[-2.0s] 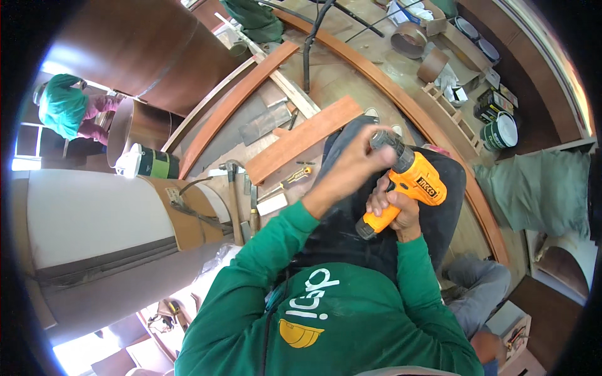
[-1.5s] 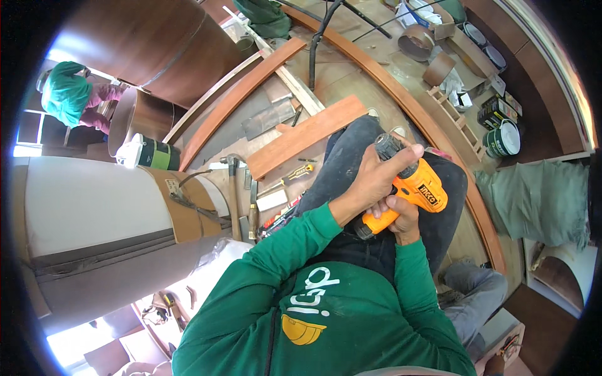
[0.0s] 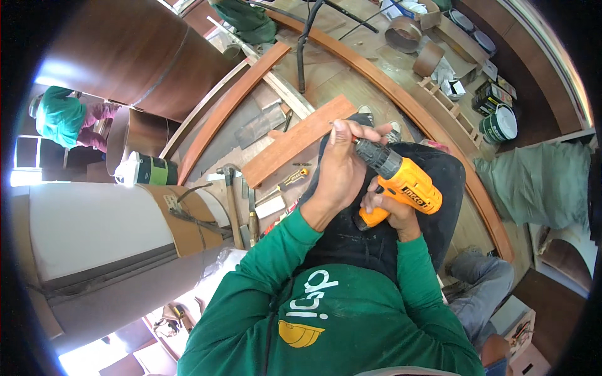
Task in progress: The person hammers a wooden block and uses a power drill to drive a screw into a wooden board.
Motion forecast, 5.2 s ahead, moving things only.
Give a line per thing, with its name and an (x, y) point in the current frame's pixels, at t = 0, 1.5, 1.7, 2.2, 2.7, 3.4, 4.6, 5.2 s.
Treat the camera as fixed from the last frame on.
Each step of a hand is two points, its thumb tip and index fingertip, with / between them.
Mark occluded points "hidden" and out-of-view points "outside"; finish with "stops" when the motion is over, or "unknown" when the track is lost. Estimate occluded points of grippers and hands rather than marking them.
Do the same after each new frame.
orange cordless power drill: (401, 182) (375, 207) (376, 208) (375, 210) (391, 204) (392, 195) (402, 165) (420, 180)
short reddish wooden board: (299, 139) (299, 139) (299, 139) (299, 139) (299, 139) (299, 139) (295, 119) (259, 106)
left hand: (332, 120)/(359, 132) (372, 137)/(363, 151) (377, 140)/(364, 152) (380, 147)/(364, 154) (308, 173)/(300, 158) (289, 232)/(285, 207) (301, 145)/(278, 115) (242, 103)/(241, 97)
right hand: (374, 199)/(372, 184) (375, 202)/(381, 198) (376, 201)/(381, 197) (373, 201)/(380, 198) (377, 195)/(383, 190) (374, 191)/(379, 185) (385, 175)/(389, 167) (398, 186)/(399, 176)

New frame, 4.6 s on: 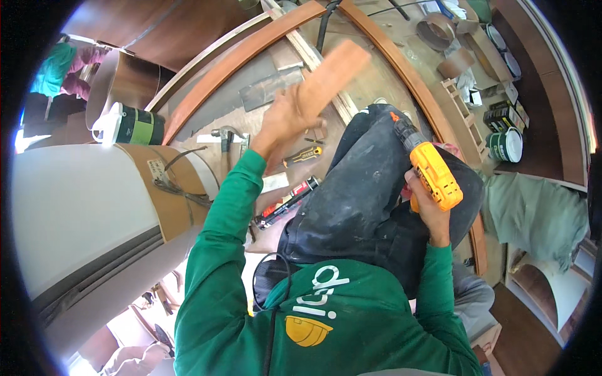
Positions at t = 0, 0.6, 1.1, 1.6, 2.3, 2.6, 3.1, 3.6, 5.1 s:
orange cordless power drill: (428, 169) (442, 190) (457, 147) (419, 96) (402, 81) (395, 76) (395, 70) (392, 69) (390, 72)
short reddish wooden board: (320, 89) (283, 65) (324, 83) (309, 94) (309, 94) (305, 94) (307, 96) (305, 95) (307, 99)
left hand: (320, 119)/(298, 80) (261, 58)/(260, 51) (318, 70)/(309, 78) (321, 86)/(303, 85) (328, 85)/(308, 84) (331, 87)/(311, 85) (331, 87)/(319, 86) (336, 89)/(313, 89) (338, 89)/(316, 91)
right hand: (409, 175)/(413, 168) (420, 191)/(422, 179) (434, 157)/(435, 145) (406, 114)/(407, 113) (394, 103)/(393, 94) (392, 100)/(391, 93) (394, 94)/(392, 87) stops

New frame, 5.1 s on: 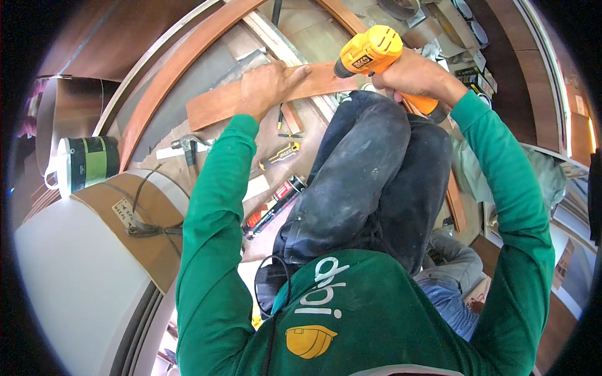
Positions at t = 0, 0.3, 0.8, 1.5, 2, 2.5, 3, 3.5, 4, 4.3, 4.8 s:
orange cordless power drill: (373, 56) (369, 58) (367, 58) (365, 56) (509, 64) (479, 157) (466, 150) (399, 85) (404, 68) (408, 68) (400, 41)
short reddish wooden board: (273, 89) (270, 91) (269, 90) (269, 88) (267, 88) (278, 89) (272, 82) (287, 78) (297, 79) (312, 73) (308, 73)
left hand: (307, 74)/(280, 77) (308, 73)/(279, 79) (306, 74)/(280, 76) (307, 81)/(278, 78) (305, 79)/(279, 61) (326, 104)/(319, 84) (236, 90)/(242, 83) (275, 77)/(274, 75) (284, 83)/(258, 72) (305, 75)/(274, 73) (285, 84)/(264, 72)
right hand: (376, 81)/(372, 74) (375, 84)/(372, 78) (375, 81)/(370, 75) (370, 82)/(368, 76) (477, 73)/(467, 59) (455, 164)/(455, 150) (441, 160)/(440, 145) (383, 111)/(382, 108) (390, 96)/(389, 94) (395, 92)/(393, 91) (394, 64)/(388, 60)

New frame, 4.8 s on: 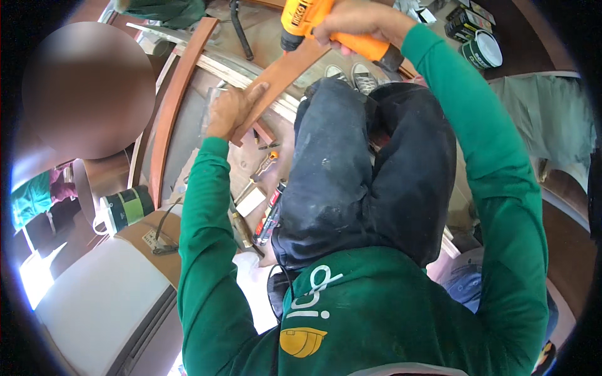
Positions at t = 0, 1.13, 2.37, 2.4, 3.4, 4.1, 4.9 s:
orange cordless power drill: (310, 16) (305, 28) (307, 41) (306, 39) (301, 30) (302, 32) (295, 40)
short reddish wooden board: (275, 82) (265, 90) stops
left hand: (258, 100)/(240, 95) (253, 93)/(244, 99) (253, 87)/(245, 95) (253, 87)/(244, 94) (253, 88)/(245, 99) (255, 89)/(248, 97) (257, 92)/(246, 97)
right hand: (315, 41)/(315, 40) (313, 56)/(310, 51) (306, 43)/(305, 43) (307, 43)/(305, 42) (313, 57)/(312, 54) (313, 57)/(312, 54) (308, 60)/(307, 54)

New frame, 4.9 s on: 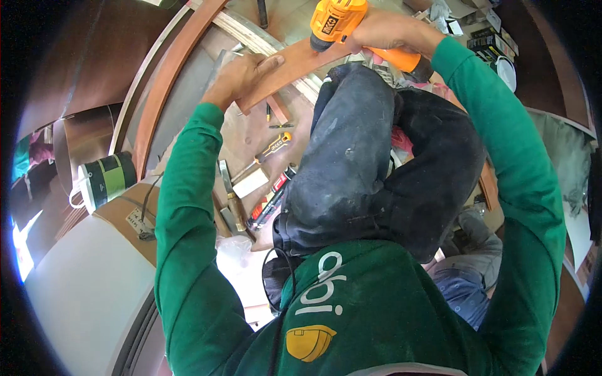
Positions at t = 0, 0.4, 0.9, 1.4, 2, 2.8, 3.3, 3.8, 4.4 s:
orange cordless power drill: (341, 21) (339, 15) (518, 78) (506, 146) (466, 66) (345, 3) outside outside (313, 13)
short reddish wooden board: (293, 64) (294, 64) (310, 57) (303, 24) (242, 64) (255, 81) stops
left hand: (280, 64)/(262, 67) (278, 61)/(262, 64) (313, 57)/(294, 30) (329, 37)/(293, 16) (238, 56)/(244, 53) (285, 85)/(247, 59) (289, 78)/(252, 63) (289, 79)/(251, 62) (292, 89)/(252, 64)
right hand: (352, 45)/(349, 39) (353, 44)/(350, 38) (492, 91)/(484, 76) (482, 159)/(480, 139) (437, 88)/(429, 78) (346, 35)/(345, 31) (338, 29)/(334, 18) (332, 23)/(329, 18) (320, 17)/(322, 15)

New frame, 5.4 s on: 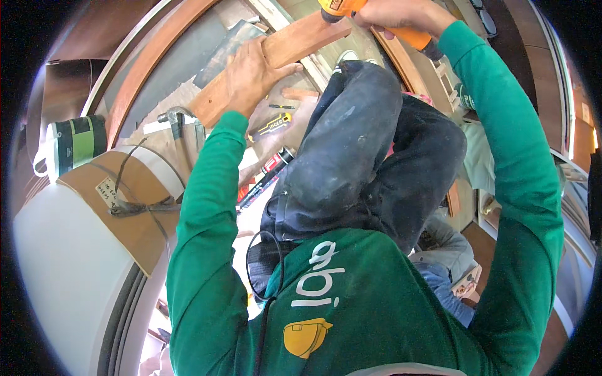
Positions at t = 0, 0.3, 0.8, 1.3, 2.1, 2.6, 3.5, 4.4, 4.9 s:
orange cordless power drill: (350, 8) (349, 9) (348, 6) (491, 26) (481, 131) (332, 142) (162, 119) (155, 113) (300, 47)
left hand: (300, 68)/(264, 37) (300, 69)/(265, 38) (299, 68)/(264, 37) (300, 65)/(264, 35) (365, 61)/(360, 34) (317, 110)/(338, 80) (178, 87)/(154, 86) (180, 83)/(161, 79) outside
right hand: (367, 21)/(358, 16) (361, 21)/(349, 15) (362, 22)/(352, 15) outside (475, 125)/(467, 115) (322, 165)/(330, 117) (418, 143)/(426, 121) (411, 139)/(419, 117) (329, 129)/(380, 63)

